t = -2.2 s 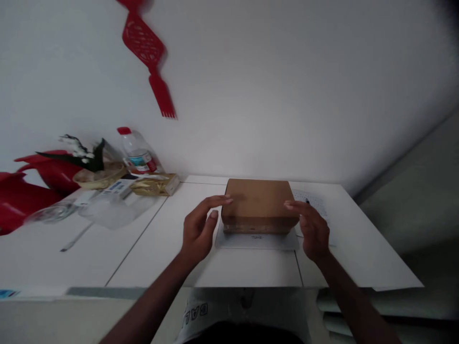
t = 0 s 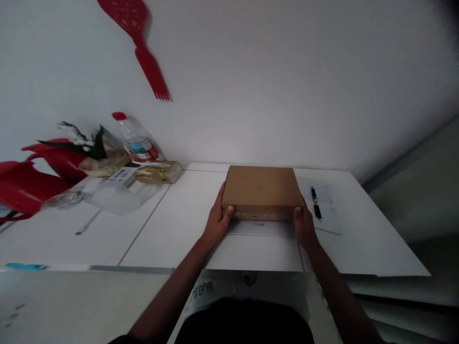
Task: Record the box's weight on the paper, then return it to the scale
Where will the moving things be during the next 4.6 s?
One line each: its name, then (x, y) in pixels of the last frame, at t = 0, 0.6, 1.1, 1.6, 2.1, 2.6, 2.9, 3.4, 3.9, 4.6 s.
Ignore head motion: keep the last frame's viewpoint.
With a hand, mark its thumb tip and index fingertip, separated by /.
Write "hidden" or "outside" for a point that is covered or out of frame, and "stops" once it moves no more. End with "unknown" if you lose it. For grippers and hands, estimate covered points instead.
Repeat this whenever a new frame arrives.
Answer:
brown cardboard box: (263, 193) (262, 192) (262, 190) (252, 183) (222, 179) (194, 185) (182, 191) (176, 199) (180, 201) (181, 200)
left hand: (232, 205)/(225, 182) (232, 204)/(228, 182) (232, 201)/(226, 178) (216, 200)/(212, 176) (178, 204)/(172, 176) (139, 216)/(131, 188) (121, 226)/(112, 197) (118, 232)/(110, 209) (123, 234)/(115, 211) (121, 237)/(116, 213)
right hand: (294, 207)/(290, 194) (295, 205)/(291, 190) (296, 203)/(290, 189) (289, 198)/(284, 179) (256, 191)/(254, 168) (224, 188)/(221, 171) (207, 192)/(207, 177) (194, 198)/(196, 182) (196, 200)/(198, 185) (195, 202)/(198, 185)

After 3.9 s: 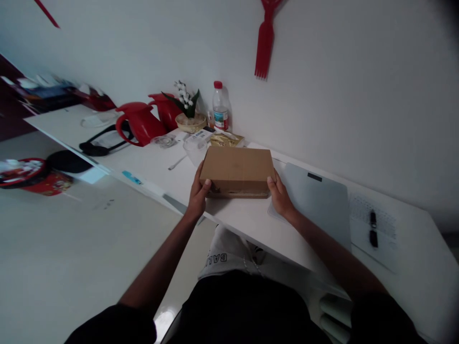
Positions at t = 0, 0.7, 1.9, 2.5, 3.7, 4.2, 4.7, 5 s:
brown cardboard box: (237, 172) (237, 171) (225, 170) stops
black pen: (373, 228) (373, 228) (373, 228) (373, 228) (374, 227) (380, 223) (420, 234) (421, 233)
left hand: (209, 181)/(204, 162) (209, 184)/(205, 164) (268, 199)/(298, 186) (362, 289)/(385, 295) (364, 312)/(377, 318) stops
right hand: (269, 177)/(267, 164) (267, 179)/(267, 164) (312, 185)/(303, 192) (326, 224)/(326, 233) (368, 221)/(377, 223) (389, 221)/(379, 215) (409, 212)/(395, 211) (386, 211)/(384, 220)

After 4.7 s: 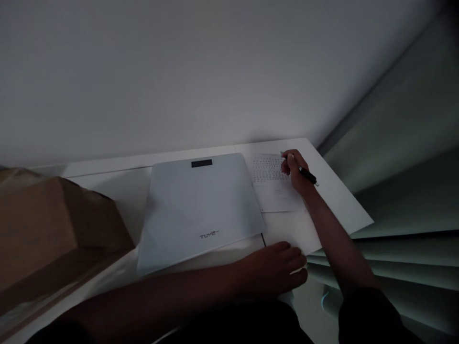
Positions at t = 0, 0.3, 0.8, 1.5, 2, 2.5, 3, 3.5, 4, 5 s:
black pen: (302, 171) (302, 169) (292, 171) (291, 171) (291, 170) (293, 169) (292, 169) (293, 168) (299, 171) (280, 182)
right hand: (288, 155)/(282, 158) (275, 163)/(279, 172) (267, 171)/(275, 180) (267, 172)/(274, 182) (268, 171)/(274, 180) (269, 171)/(274, 181) (269, 171)/(274, 180) (270, 171)/(275, 180) (274, 167)/(279, 177) (282, 171)/(272, 165)

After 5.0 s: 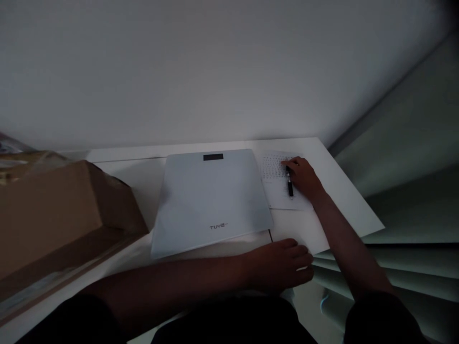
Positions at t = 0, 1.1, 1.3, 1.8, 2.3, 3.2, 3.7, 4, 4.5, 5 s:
brown cardboard box: (57, 227) (57, 227) (57, 227) (57, 227) (57, 227) (76, 222) (69, 225) (65, 226) (47, 230) (54, 211)
left hand: (299, 277)/(308, 271) (300, 277)/(307, 275) (298, 283)/(297, 278) (234, 290)/(243, 279) outside outside outside outside outside outside
right hand: (292, 170)/(281, 163) (293, 163)/(288, 160) (291, 164)/(287, 161) (285, 164)/(273, 161) (140, 200)/(132, 174) (37, 248)/(77, 206) (32, 251)/(65, 202) (36, 250)/(69, 202) (25, 250)/(72, 202) (54, 229)/(88, 182)

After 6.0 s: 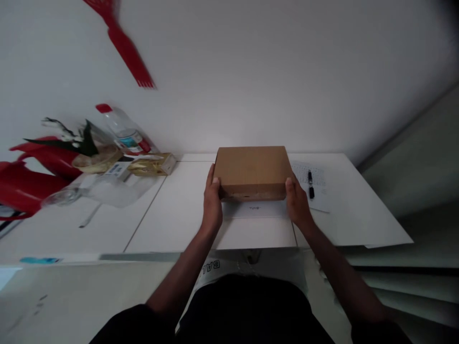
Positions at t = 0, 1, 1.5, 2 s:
left hand: (216, 178)/(213, 164) (221, 183)/(218, 169) (219, 186)/(207, 169) (277, 280)/(286, 274)
right hand: (288, 179)/(282, 174) (289, 183)/(284, 178) (294, 186)/(292, 173) (268, 219)/(248, 209)

